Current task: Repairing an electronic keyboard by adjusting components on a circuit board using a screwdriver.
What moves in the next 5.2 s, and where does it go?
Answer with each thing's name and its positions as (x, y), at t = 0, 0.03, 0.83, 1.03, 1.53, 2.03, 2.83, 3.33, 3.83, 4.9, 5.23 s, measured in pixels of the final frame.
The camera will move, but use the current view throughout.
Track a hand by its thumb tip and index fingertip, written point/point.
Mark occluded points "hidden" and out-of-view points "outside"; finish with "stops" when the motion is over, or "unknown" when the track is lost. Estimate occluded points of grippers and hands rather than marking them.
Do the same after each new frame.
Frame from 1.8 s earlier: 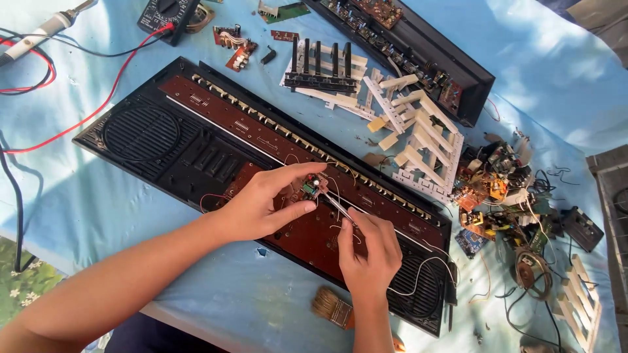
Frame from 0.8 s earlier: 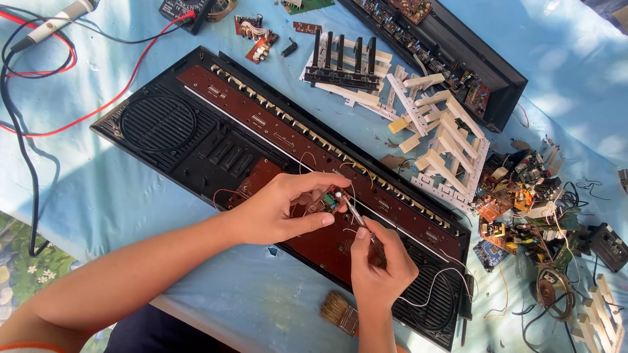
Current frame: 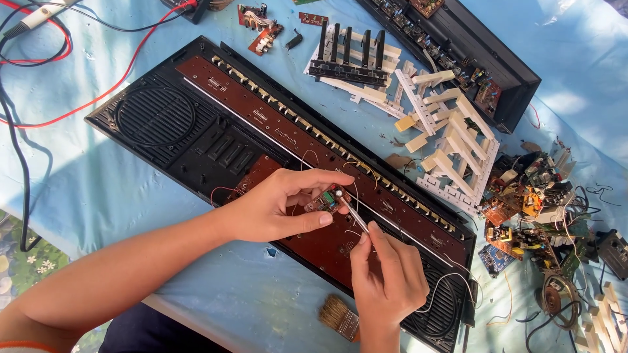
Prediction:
small screwdriver with clear handle: (357, 218) (357, 218) (363, 220) (361, 218) (392, 240) (369, 243) (365, 244) (363, 242) (350, 240) (383, 230) (381, 240)
small circuit board with green and blue components: (328, 198) (328, 198) (329, 199) (330, 200) (335, 214) (337, 222) (340, 224) (340, 226) (338, 223) (353, 223) (356, 231)
left hand: (330, 218)/(355, 180) (330, 218)/(355, 181) (330, 219)/(354, 179) (332, 223)/(355, 182) (335, 234)/(358, 195) (336, 244)/(356, 209) (338, 246)/(357, 214) (337, 249)/(358, 216) (337, 244)/(355, 213) (344, 242)/(360, 208) (344, 239)/(368, 218)
right hand: (368, 231)/(372, 227) (368, 231)/(371, 227) (374, 237)/(377, 231) (372, 234)/(374, 228) (362, 232)/(381, 218) (349, 229)/(354, 220) (352, 228)/(354, 227) (360, 228)/(358, 227) (350, 227)/(354, 226) (358, 235)/(362, 205) (350, 238)/(353, 214)

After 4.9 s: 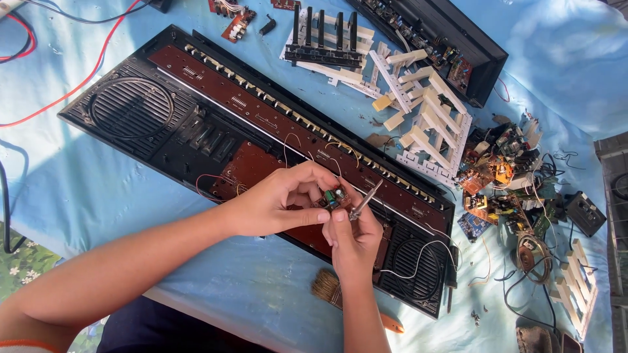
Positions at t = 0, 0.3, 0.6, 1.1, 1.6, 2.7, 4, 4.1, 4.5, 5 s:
small screwdriver with clear handle: (363, 203) (362, 213) (365, 222) (357, 220) (351, 219) (342, 217) (344, 216) (345, 215) (342, 216) (340, 219)
small circuit board with green and blue components: (334, 198) (337, 205) (335, 210) (330, 211) (326, 214) (315, 214) stops
left hand: (326, 216)/(339, 183) (325, 212)/(346, 190) (322, 207)/(332, 206) (322, 211)/(329, 213) (322, 209)/(324, 209) (316, 203)/(308, 208) (310, 205)/(307, 206) (310, 204)/(304, 213) (311, 207)/(304, 214) (312, 207)/(309, 209)
right hand: (340, 210)/(342, 181) (332, 214)/(334, 192) (331, 219)/(341, 200) (320, 222)/(333, 210) (318, 222)/(329, 214) (313, 216)/(314, 218) (316, 219)/(313, 220) (319, 216)/(313, 219) (318, 217)/(310, 218) (311, 223)/(311, 218)

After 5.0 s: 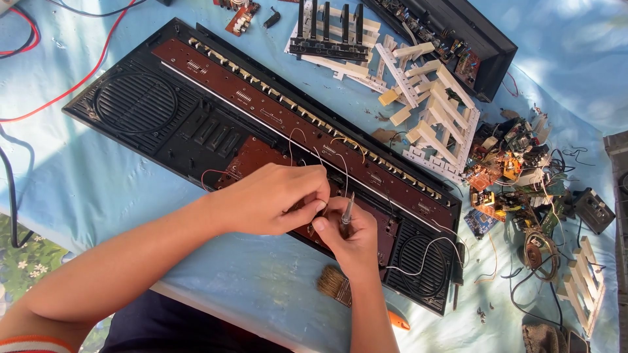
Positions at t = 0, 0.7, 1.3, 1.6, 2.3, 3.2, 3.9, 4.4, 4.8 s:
small screwdriver with clear handle: (346, 215) (353, 216) (358, 221) (360, 221) (359, 222) (364, 224) (364, 226) (364, 229) (362, 220)
small circuit board with green and blue components: (320, 214) (322, 217) (326, 211) (328, 211) (328, 218) (330, 213) (335, 211) (333, 212) (334, 205)
left hand: (319, 203)/(316, 205) (323, 203)/(316, 211) (325, 203)/(322, 207) (326, 204)/(322, 209) (326, 205)/(323, 205) (328, 208)/(336, 203) (330, 203)/(329, 210) (333, 201)/(327, 209) (331, 199)/(324, 202)
right hand: (317, 218)/(317, 213) (325, 214)/(322, 217) (321, 214)/(329, 218) (326, 213)/(330, 216) (327, 222)/(326, 215) (330, 216)/(337, 220) (327, 215)/(339, 217) (328, 213)/(337, 216) (332, 210)/(336, 213)

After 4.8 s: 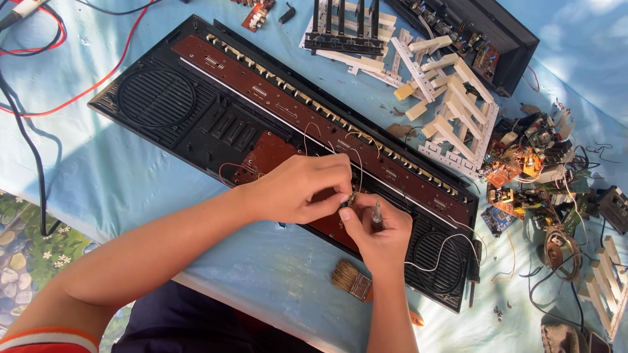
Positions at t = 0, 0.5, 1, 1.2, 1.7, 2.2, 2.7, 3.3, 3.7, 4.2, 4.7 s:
small circuit board with green and blue components: (348, 201) (345, 209) (350, 212) (350, 213) (349, 220) (349, 222) (351, 225) (348, 212) stops
left hand: (346, 195)/(339, 197) (346, 193)/(344, 199) (349, 198)/(341, 203) (348, 196)/(340, 202) (348, 201)/(346, 204) (349, 204)/(352, 211) (349, 206)/(342, 212) (342, 201)/(338, 205) (342, 197)/(338, 202) (336, 197)/(332, 202) (344, 200)/(339, 202)
right hand: (346, 206)/(350, 209) (344, 210)/(348, 211) (353, 207)/(351, 207) (355, 210)/(352, 211) (349, 216)/(347, 215) (357, 217)/(342, 210) (361, 216)/(346, 214) (355, 209)/(342, 206) (356, 208)/(344, 206) (358, 211)/(347, 204) (353, 211)/(345, 208)

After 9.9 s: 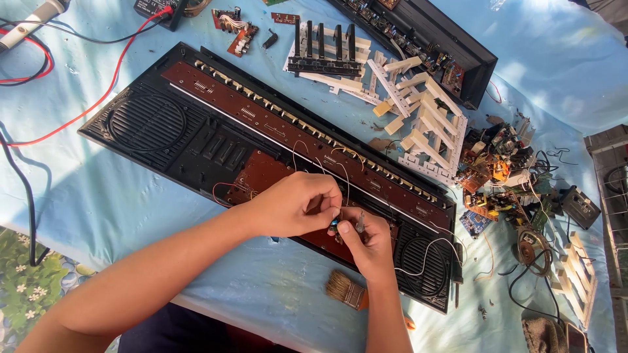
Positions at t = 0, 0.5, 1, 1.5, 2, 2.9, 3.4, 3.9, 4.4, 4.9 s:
small circuit board with green and blue components: (335, 226) (335, 227) (338, 226) (335, 224) (345, 211) (334, 221) (337, 220) (339, 219) (337, 217) (337, 214)
left hand: (335, 214)/(332, 213) (333, 210)/(329, 217) (333, 212)/(329, 211) (332, 212)/(329, 217) (338, 212)/(336, 214) (329, 208)/(329, 208) (335, 209)/(330, 208) (334, 207)/(333, 207) (330, 201)/(327, 207) (330, 203)/(326, 206)
right hand: (342, 219)/(329, 224) (345, 221)/(331, 227) (343, 217)/(331, 220) (342, 217)/(330, 220) (343, 220)/(347, 199) (338, 221)/(339, 234) (345, 216)/(332, 218) stops

